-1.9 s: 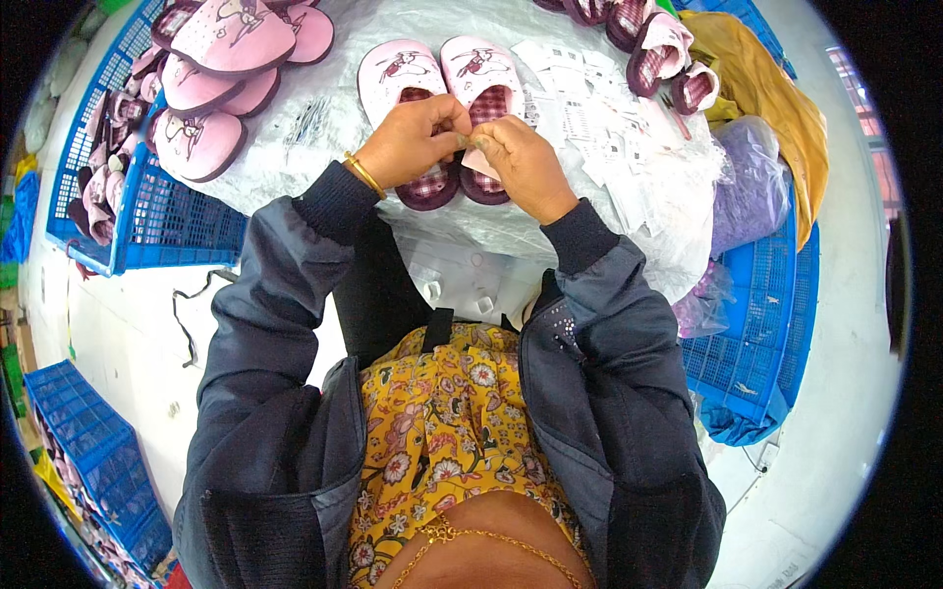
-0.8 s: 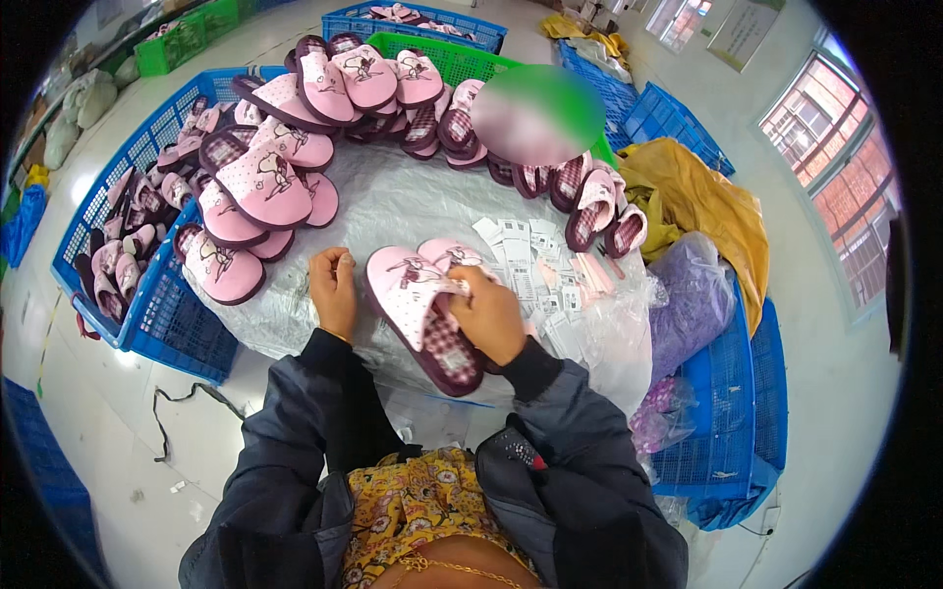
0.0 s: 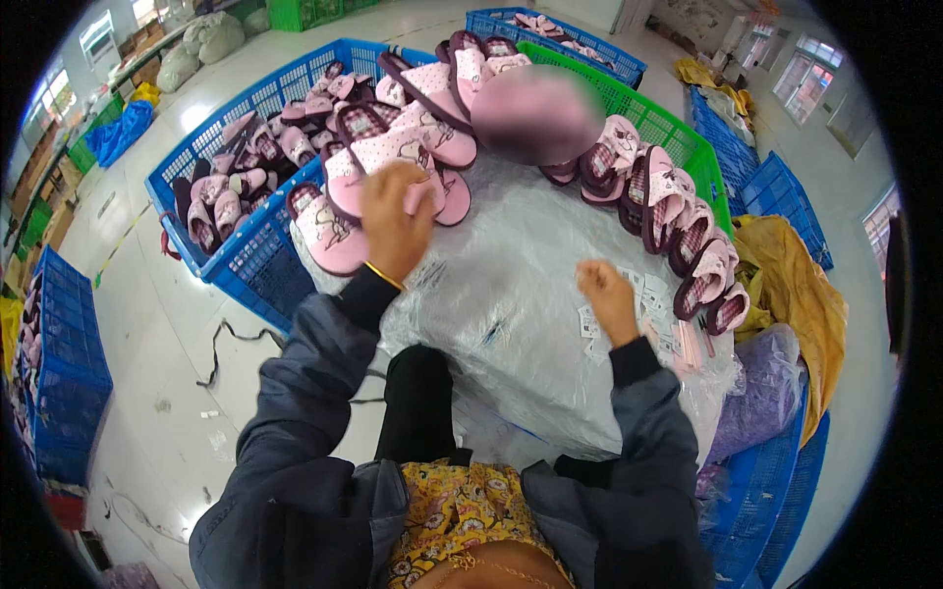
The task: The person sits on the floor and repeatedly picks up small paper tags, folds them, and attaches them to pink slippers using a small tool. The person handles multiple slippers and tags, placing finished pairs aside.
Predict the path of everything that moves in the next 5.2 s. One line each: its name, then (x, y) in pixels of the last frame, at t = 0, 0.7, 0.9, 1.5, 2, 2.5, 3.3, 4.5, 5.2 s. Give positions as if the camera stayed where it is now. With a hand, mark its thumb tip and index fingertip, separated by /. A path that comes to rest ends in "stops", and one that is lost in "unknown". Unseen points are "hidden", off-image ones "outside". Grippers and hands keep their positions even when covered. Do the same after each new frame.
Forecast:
pair of pink slippers with plaid insoles: (433, 91) (464, 99) (460, 100) (525, 127) (533, 281) (528, 295) stops
left hand: (428, 193)/(424, 179) (490, 81)/(482, 49) (477, 79)/(481, 55) (499, 81)/(516, 75) (522, 263)/(531, 263) (507, 301)/(516, 297) (539, 322)/(541, 312) (583, 366)/(586, 360) (643, 325)/(642, 327)
right hand: (580, 275)/(581, 271) (540, 331)/(542, 323) (541, 332)/(544, 324) (548, 318)/(548, 314) (606, 378)/(609, 368) (680, 334)/(690, 327) (683, 326)/(691, 312) (680, 323)/(683, 325) (666, 344)/(666, 342)

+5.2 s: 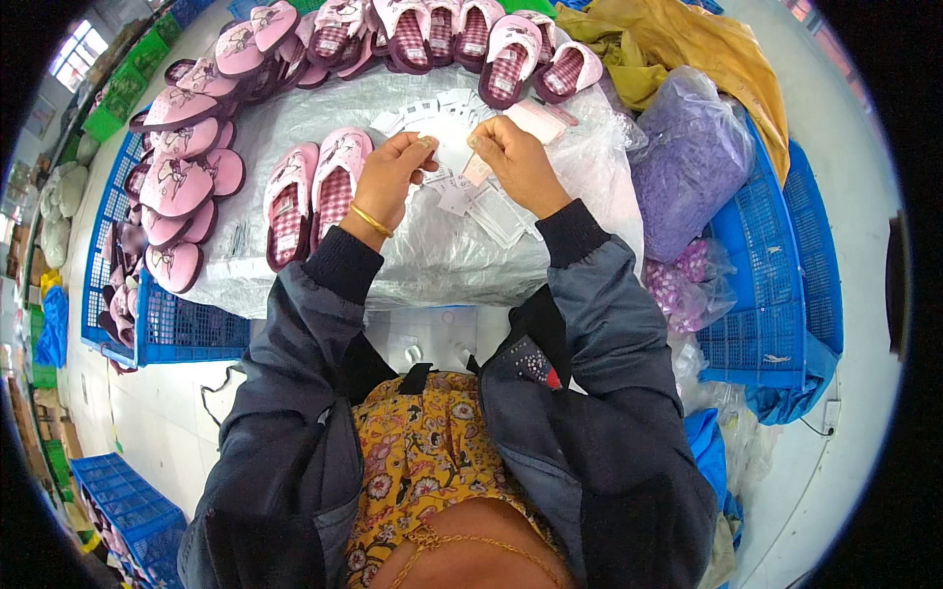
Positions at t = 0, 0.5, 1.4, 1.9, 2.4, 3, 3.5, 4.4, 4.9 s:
pale pink paper tag: (474, 166) (409, 146) (553, 181) (559, 197) (582, 219) (585, 223) (582, 223) (573, 256) (544, 291)
thin clear tag string: hidden hidden hidden hidden hidden hidden hidden (578, 328) (559, 338)
left hand: (426, 142)/(434, 144) (381, 134)/(384, 144) (532, 158)/(533, 163) (543, 174)/(545, 179) (570, 193)/(571, 201) (574, 198)/(573, 204) (574, 202)/(569, 209) (557, 258)/(558, 250) (542, 285)/(542, 291)
right hand: (470, 142)/(477, 140) (484, 145)/(489, 135) (538, 260)/(546, 250) (542, 258)/(543, 247) (541, 270)/(543, 262) (506, 337)/(502, 330) (527, 358)/(524, 350) (581, 262)/(588, 245) (548, 300)/(550, 290)

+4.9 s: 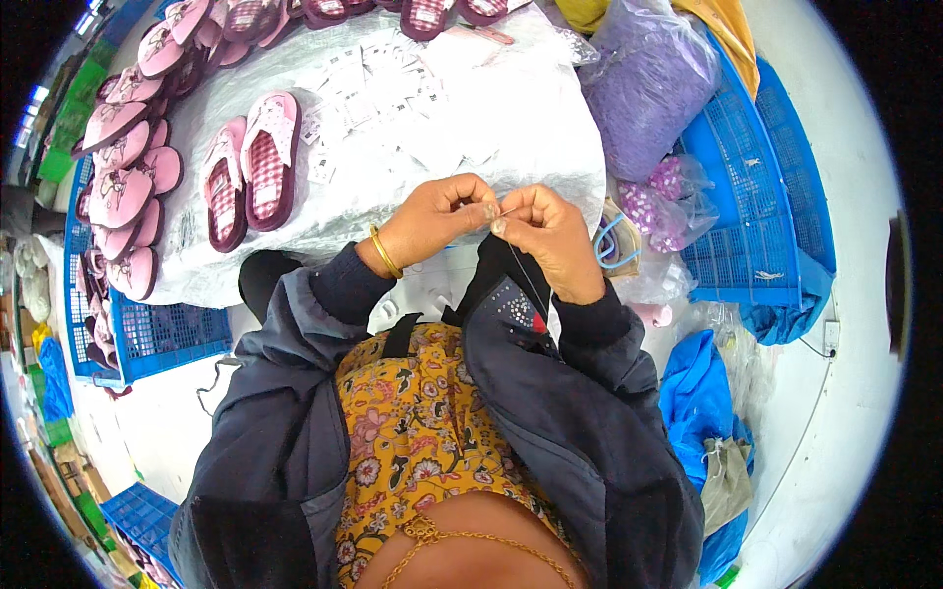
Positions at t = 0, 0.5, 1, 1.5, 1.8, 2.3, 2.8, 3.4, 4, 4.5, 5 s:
pale pink paper tag: (494, 215) (451, 271) hidden hidden hidden hidden hidden hidden hidden hidden (447, 267)
long white printed tag: hidden hidden hidden (345, 70) (344, 85) (321, 75) (389, 238) (411, 251) (416, 243) stops
thin clear tag string: (519, 265) (464, 226) (449, 258) (449, 237) hidden hidden hidden hidden hidden hidden hidden
left hand: (489, 209)/(492, 215) (454, 218)/(452, 217) (356, 122)/(344, 111) (361, 85)/(332, 92) (349, 86)/(331, 92) (320, 80)/(308, 95) (404, 215)/(402, 215) (415, 240)/(422, 219) (419, 225)/(416, 216) stops
right hand: (499, 225)/(500, 213) (464, 232)/(467, 214) (455, 234)/(458, 223) (459, 233)/(460, 223) (463, 231)/(464, 221) (458, 219)/(461, 210) (423, 198)/(425, 186) (433, 216)/(437, 208) (443, 216)/(446, 203) (440, 205)/(443, 197) (447, 210)/(449, 196)

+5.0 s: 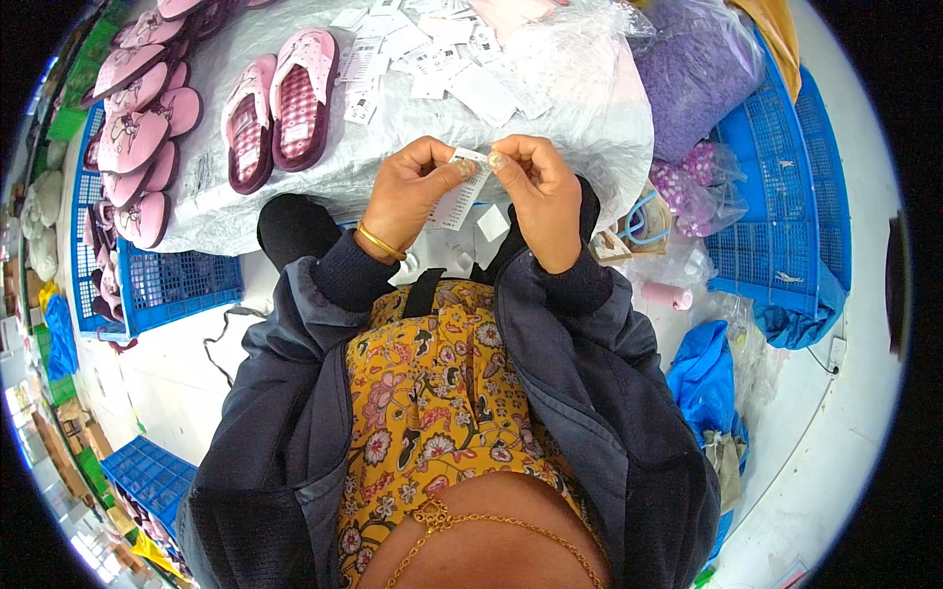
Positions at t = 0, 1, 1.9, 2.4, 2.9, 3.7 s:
long white printed tag: (460, 188) (474, 174) (468, 198) (483, 159) (489, 172) (486, 196)
left hand: (466, 172)/(460, 171) (465, 177)/(465, 173) (470, 188)/(466, 192) (460, 162)/(455, 156) (459, 78)/(442, 73) (420, 94)/(416, 90)
right hand: (497, 162)/(501, 149) (482, 177)/(482, 161) (479, 204)/(478, 193) (477, 189)/(484, 183) (486, 191)/(492, 184) (480, 152)/(491, 137)

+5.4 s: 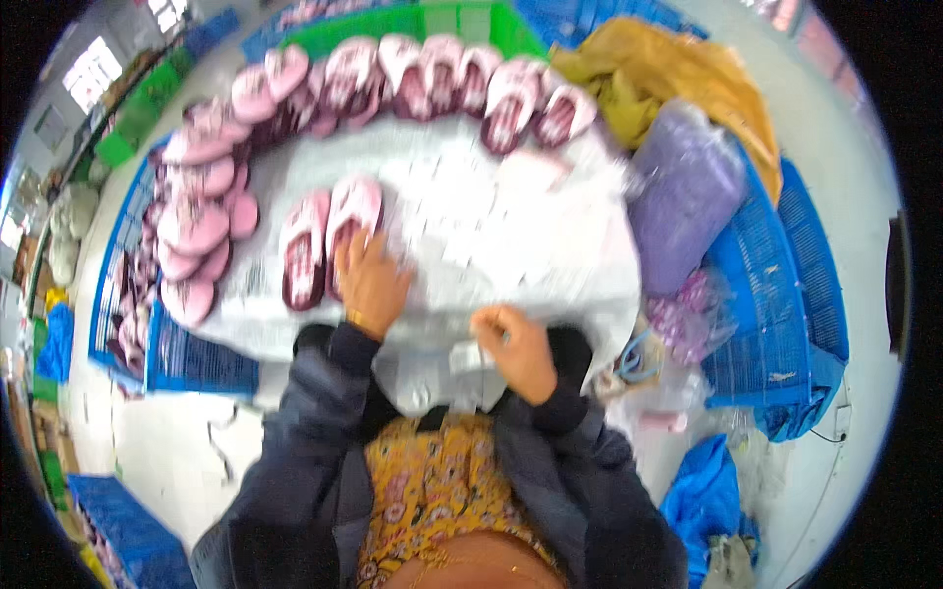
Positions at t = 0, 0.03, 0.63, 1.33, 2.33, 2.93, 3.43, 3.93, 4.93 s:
pair of pink slippers with plaid insoles: (330, 240) (330, 240) (330, 240) (330, 240) (330, 240) (333, 242) (383, 244) (389, 254) (387, 256)
long white printed tag: (469, 356) (471, 356) (484, 368) (466, 350) (456, 361) (438, 351) (406, 347) (427, 338) (429, 341)
small white QR code tag: hidden hidden hidden (472, 288) (460, 318) (435, 356) (403, 353) hidden hidden
left hand: (410, 270)/(392, 260) (410, 272)/(391, 262) (394, 247)/(381, 246) (457, 292)/(456, 284) (451, 316)/(452, 311) (325, 244)/(344, 231) (362, 232)/(374, 221) (385, 240)/(387, 226) (383, 239)/(390, 236)
right hand: (478, 326)/(479, 320) (479, 325)/(480, 318) (489, 324)/(491, 311) (476, 298)/(488, 271) (462, 327)/(470, 310) (450, 323)/(452, 316) (424, 286)/(426, 275) (405, 249)/(412, 234) (403, 257)/(409, 240)

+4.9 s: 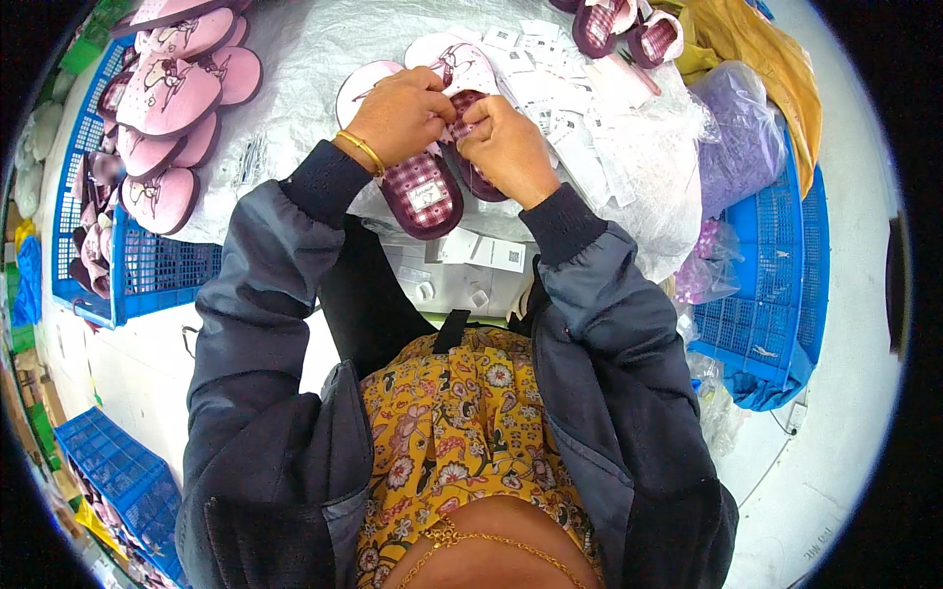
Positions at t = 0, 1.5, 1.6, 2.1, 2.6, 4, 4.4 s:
long white printed tag: (485, 252) (484, 252) (483, 251) (483, 247) (484, 243) (434, 251) (434, 252)
left hand: (438, 119)/(446, 116) (436, 120)/(448, 113) (438, 119)/(449, 113) (437, 117)/(452, 102) (443, 106)/(458, 90) (415, 149)/(432, 127) (419, 130)/(430, 113)
right hand: (463, 144)/(471, 124) (462, 146)/(471, 128) (461, 142)/(471, 126) (462, 131)/(474, 121) (468, 108)/(462, 106) (448, 151)/(452, 128) (442, 145)/(453, 125)

